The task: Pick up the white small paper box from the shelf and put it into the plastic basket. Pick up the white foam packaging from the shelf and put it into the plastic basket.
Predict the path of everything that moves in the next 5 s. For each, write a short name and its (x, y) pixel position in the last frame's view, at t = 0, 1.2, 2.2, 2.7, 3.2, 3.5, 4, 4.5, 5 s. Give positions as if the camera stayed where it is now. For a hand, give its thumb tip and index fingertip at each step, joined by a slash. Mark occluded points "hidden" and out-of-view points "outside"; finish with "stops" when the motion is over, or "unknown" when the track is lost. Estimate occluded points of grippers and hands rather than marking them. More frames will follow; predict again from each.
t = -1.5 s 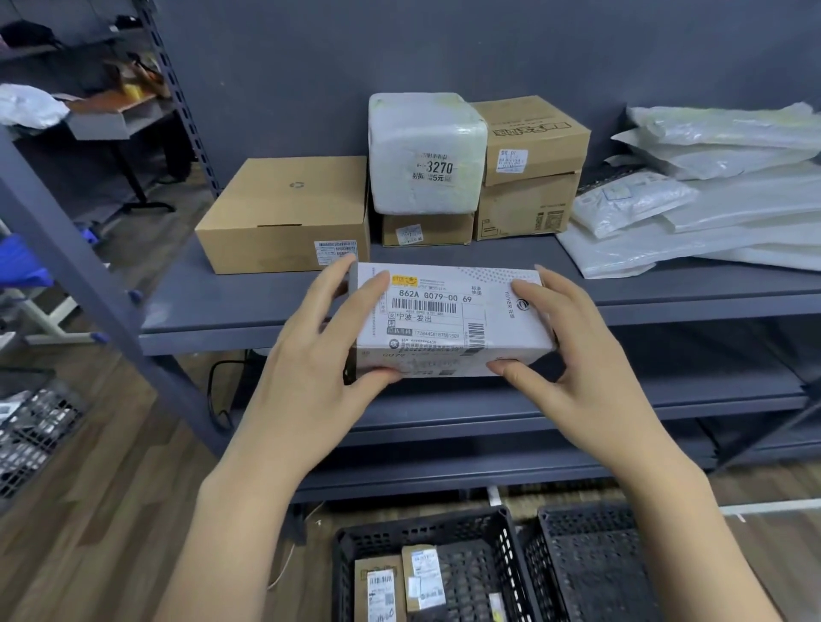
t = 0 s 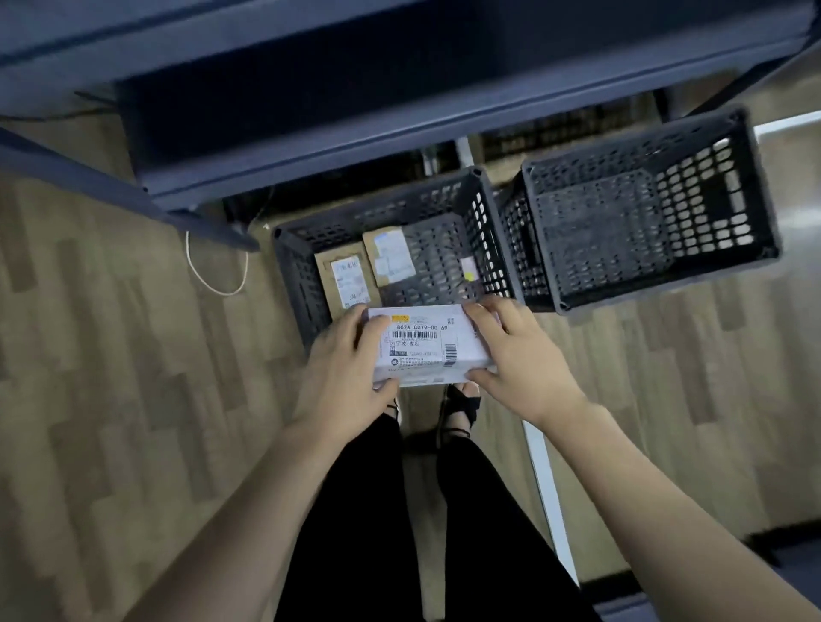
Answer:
small white paper box: (426, 344) (369, 328) (369, 327) (369, 331) (368, 330) (368, 330) (368, 330) (368, 330) hidden
left hand: (392, 389)/(384, 323) (349, 347)/(346, 314) (349, 347)/(358, 325) (354, 349)/(354, 338) (337, 345)/(341, 323) (302, 315)/(308, 281) (63, 122)/(31, 12) unknown
right hand: (470, 376)/(468, 305) (388, 333)/(374, 307) (395, 323)/(376, 320) (408, 327)/(388, 327) (404, 318)/(384, 308) (417, 301)/(395, 268) (278, 180)/(238, 33) unknown

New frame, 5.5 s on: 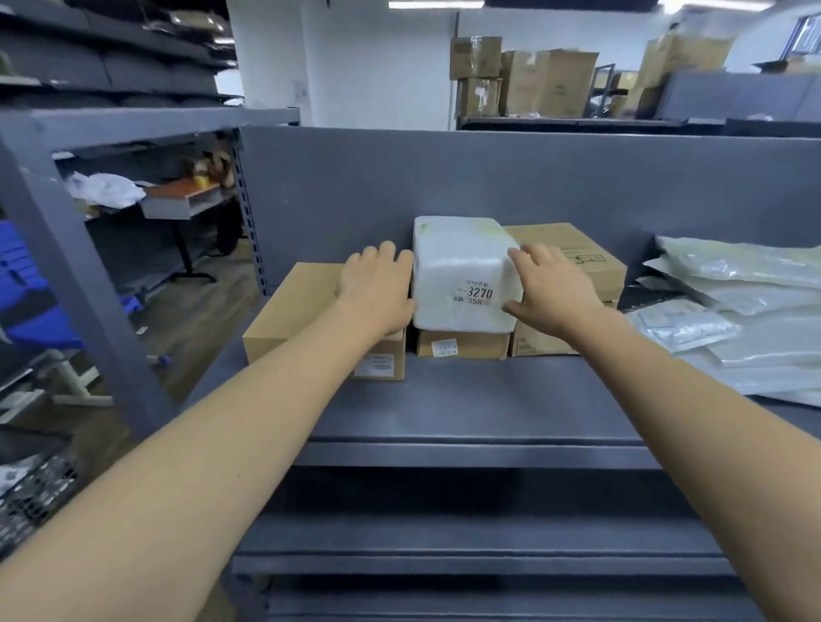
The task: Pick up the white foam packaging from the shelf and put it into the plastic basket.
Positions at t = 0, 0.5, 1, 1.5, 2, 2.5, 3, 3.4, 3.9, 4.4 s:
white foam package: (464, 273) (464, 274) (464, 245) (462, 426) (446, 450) (452, 490) (501, 537) (460, 541) (496, 567) (481, 577)
left hand: (414, 293)/(403, 255) (441, 312)/(433, 245) (435, 305)/(429, 230) (443, 499)/(331, 402) (443, 603)/(361, 517) outside/(352, 591) outside/(357, 609) outside/(362, 550) outside/(283, 544) outside/(384, 510)
right hand: (503, 302)/(512, 252) (496, 309)/(515, 244) (505, 322)/(536, 249) (513, 562)/(561, 479) outside/(609, 512) outside/(555, 522) outside/(595, 546) outside/(609, 531) outside/(579, 543) outside/(534, 540)

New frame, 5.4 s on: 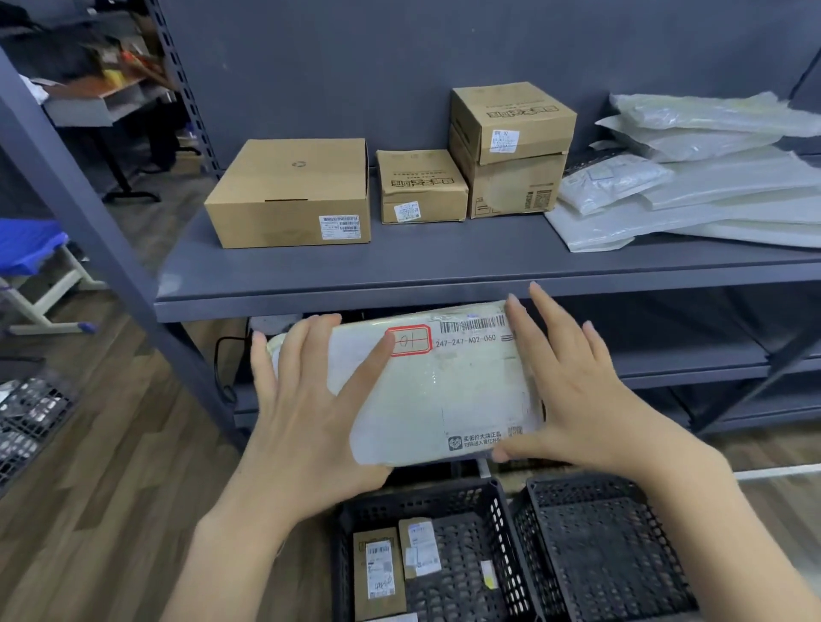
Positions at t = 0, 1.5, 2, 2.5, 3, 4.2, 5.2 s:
white foam package: (410, 382) (525, 535) (527, 571) (466, 569) (464, 602) stops
left hand: (386, 459)/(381, 335) outside/(494, 488) outside/(498, 541) outside/(450, 550) (449, 597)/(444, 564) (429, 608)/(436, 584) (434, 615)/(432, 590)
right hand: (481, 458)/(508, 290) outside/(594, 472) outside/(562, 508) (503, 600)/(495, 521) (490, 613)/(493, 558) (505, 608)/(471, 582) (527, 588)/(504, 574)

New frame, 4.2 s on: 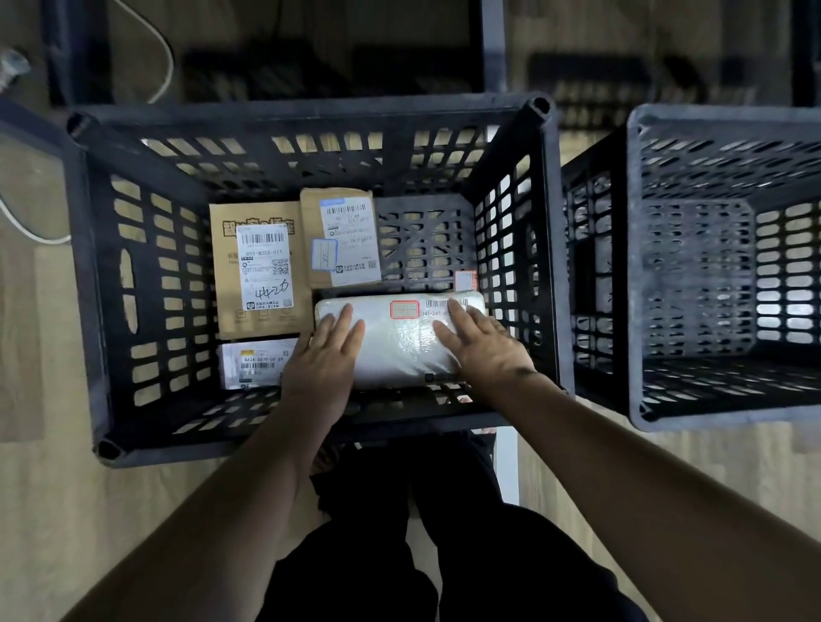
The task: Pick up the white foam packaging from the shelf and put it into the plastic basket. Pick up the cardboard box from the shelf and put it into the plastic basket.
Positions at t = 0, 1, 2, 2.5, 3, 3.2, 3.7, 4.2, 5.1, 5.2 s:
white foam package: (400, 340) (404, 410) stops
left hand: (336, 350)/(360, 308) (297, 419)/(311, 349) unknown
right hand: (490, 355)/(432, 308) (596, 379)/(524, 328) unknown

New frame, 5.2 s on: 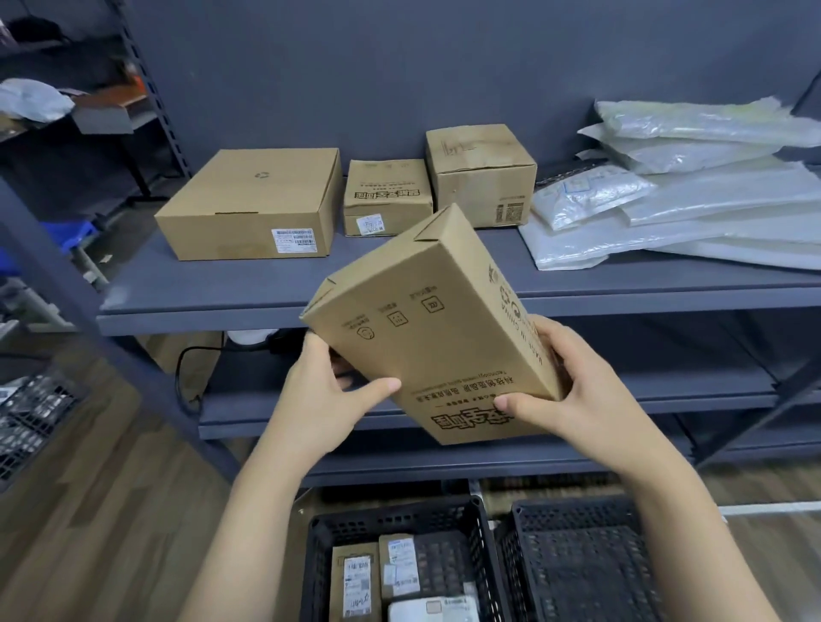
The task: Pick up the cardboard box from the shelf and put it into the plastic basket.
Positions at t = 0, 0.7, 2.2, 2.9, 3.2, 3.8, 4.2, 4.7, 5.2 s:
flat printed cardboard box with slanted label: (436, 327) (427, 372) (447, 306) (473, 309) (455, 290) (433, 228) (391, 237) (389, 364) (415, 560)
left hand: (399, 382)/(359, 320) (395, 412)/(386, 315) (376, 389)/(358, 314) (410, 423)/(381, 278) (426, 401)/(396, 259) (363, 373)/(365, 294) (319, 387)/(318, 325) (338, 484)/(344, 425) outside/(395, 596)
right hand: (496, 404)/(502, 321) (496, 409)/(484, 337) (527, 340)/(614, 242) (527, 358)/(529, 302) (511, 362)/(506, 309) (458, 375)/(532, 269) (433, 383)/(472, 286) (423, 481)/(452, 402) outside/(461, 581)

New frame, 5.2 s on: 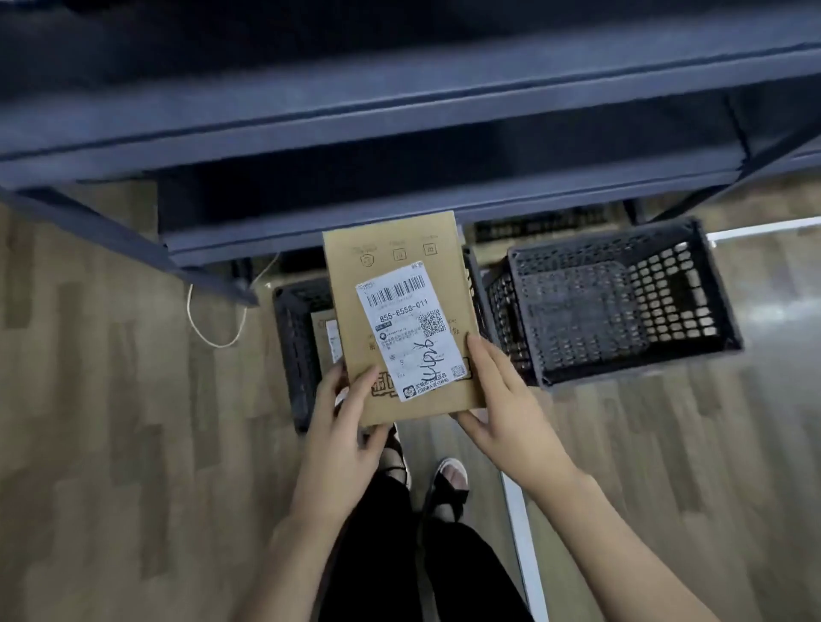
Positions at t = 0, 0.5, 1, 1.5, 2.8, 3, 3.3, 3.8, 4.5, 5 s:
flat printed cardboard box with slanted label: (403, 319) (406, 356) (435, 315) (435, 312) (335, 337) stops
left hand: (385, 422)/(379, 364) (392, 413)/(384, 375) (418, 353)/(420, 324) (428, 354)/(425, 331) (333, 379)/(326, 357) (333, 381)/(326, 363) (332, 379)/(329, 358) (329, 368)/(331, 352) (335, 388)/(333, 359) (329, 377)/(324, 344)
right hand: (453, 409)/(468, 335) (430, 405)/(442, 355) (452, 356)/(465, 318) (468, 351)/(468, 313) (369, 364)/(361, 342) (368, 362)/(363, 347) (365, 369)/(369, 371) (362, 357)/(352, 334) (369, 370)/(360, 346) (376, 357)/(362, 329)

